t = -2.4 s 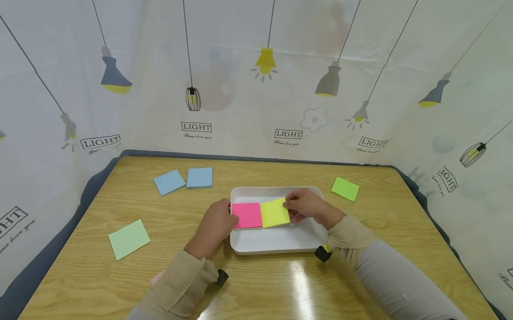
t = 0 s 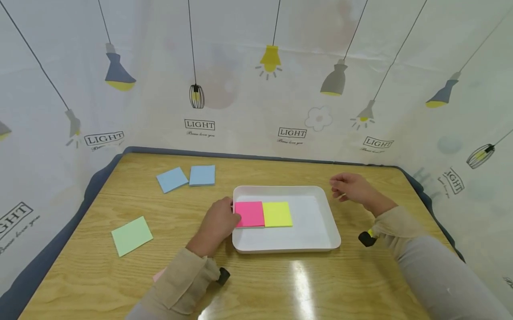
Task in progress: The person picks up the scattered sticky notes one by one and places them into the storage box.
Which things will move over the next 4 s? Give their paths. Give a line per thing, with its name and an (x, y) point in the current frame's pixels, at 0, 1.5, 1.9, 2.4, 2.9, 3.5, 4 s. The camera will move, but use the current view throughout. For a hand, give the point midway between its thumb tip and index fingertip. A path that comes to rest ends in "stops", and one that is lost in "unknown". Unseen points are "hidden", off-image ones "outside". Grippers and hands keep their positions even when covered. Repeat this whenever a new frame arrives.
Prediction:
neon green sticky note pad: hidden (347, 191) (350, 193) (353, 198) (353, 199) (346, 189) (312, 195)
right hand: (327, 181) (336, 183) (341, 185) (349, 183) (349, 183) (344, 174) (313, 179)

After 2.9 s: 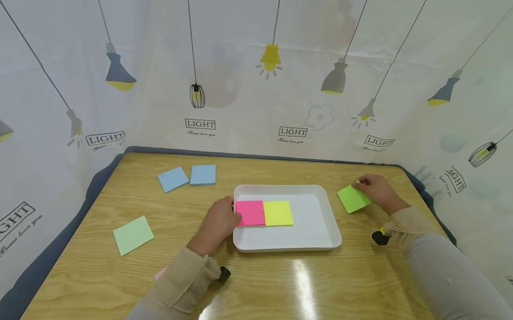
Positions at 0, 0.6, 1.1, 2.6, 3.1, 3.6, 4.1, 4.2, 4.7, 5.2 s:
neon green sticky note pad: (354, 198) (346, 189) (313, 195) (278, 212) (288, 211) stops
white plastic storage tray: (286, 218) (286, 218) (286, 218) (286, 217) (286, 217) (286, 217) (290, 217) (293, 217) (303, 217) (306, 215)
left hand: (240, 208) (239, 208) (239, 208) (239, 208) (239, 208) (239, 207) (244, 208) (245, 208) (256, 208) (260, 207)
right hand: (350, 182) (344, 173) (313, 178) (287, 202) (289, 200) (319, 191) (333, 202) (334, 203) (340, 206) (344, 210)

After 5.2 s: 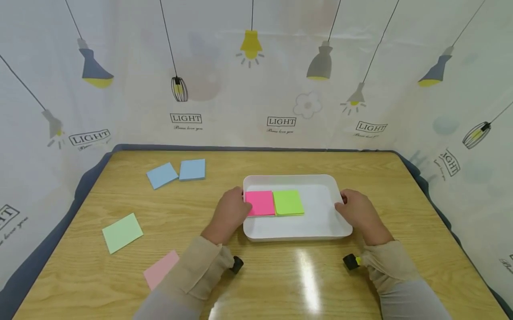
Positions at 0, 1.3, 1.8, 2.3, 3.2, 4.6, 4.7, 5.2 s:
light pink sticky note pad: (163, 271) (163, 271) (168, 276) (168, 274) (172, 269) (255, 201) (259, 200) (261, 199)
left hand: (248, 201) (184, 211) (184, 249) (175, 263) (180, 263) (256, 186) (261, 185) (267, 185)

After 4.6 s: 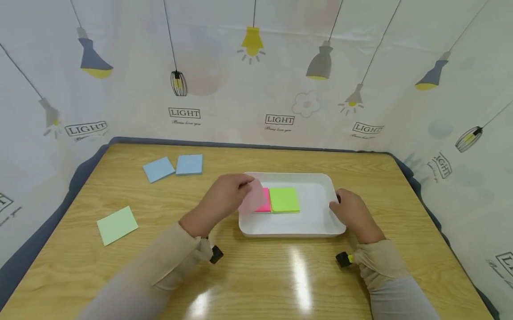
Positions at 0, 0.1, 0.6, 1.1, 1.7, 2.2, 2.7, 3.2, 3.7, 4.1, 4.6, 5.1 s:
left hand: (254, 182) (259, 182) (264, 182) (263, 183) (262, 184) (263, 184) (254, 179) (221, 181) (176, 172) (162, 168) (171, 169) (169, 170)

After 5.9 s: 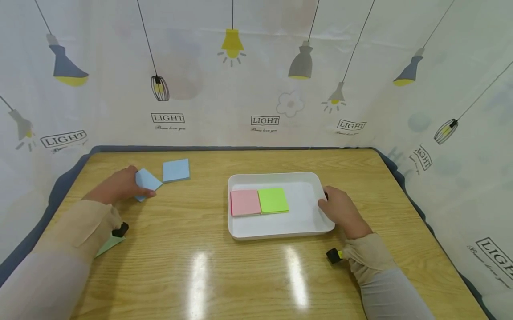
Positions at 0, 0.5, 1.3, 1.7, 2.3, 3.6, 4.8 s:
blue sticky note pad: (146, 183) (154, 189) (214, 174) (252, 181) (274, 193) (274, 197) (273, 197)
left hand: (152, 181) (160, 179) (216, 163) (251, 171) (275, 181) (272, 183) (246, 162)

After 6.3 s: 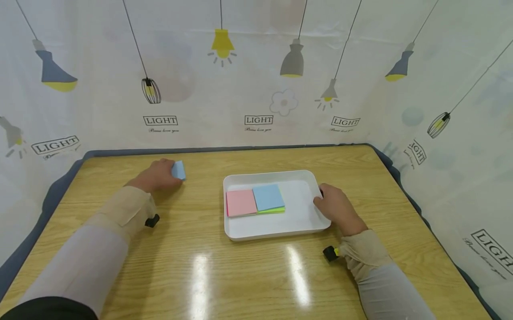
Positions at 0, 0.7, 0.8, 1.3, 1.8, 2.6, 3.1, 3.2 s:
blue sticky note pad: (176, 171) (176, 178) (176, 178) (175, 179) (196, 167) (265, 171) (288, 180) (290, 181)
left hand: (183, 172) (182, 175) (182, 175) (182, 168) (199, 157) (263, 161) (281, 172) (283, 174)

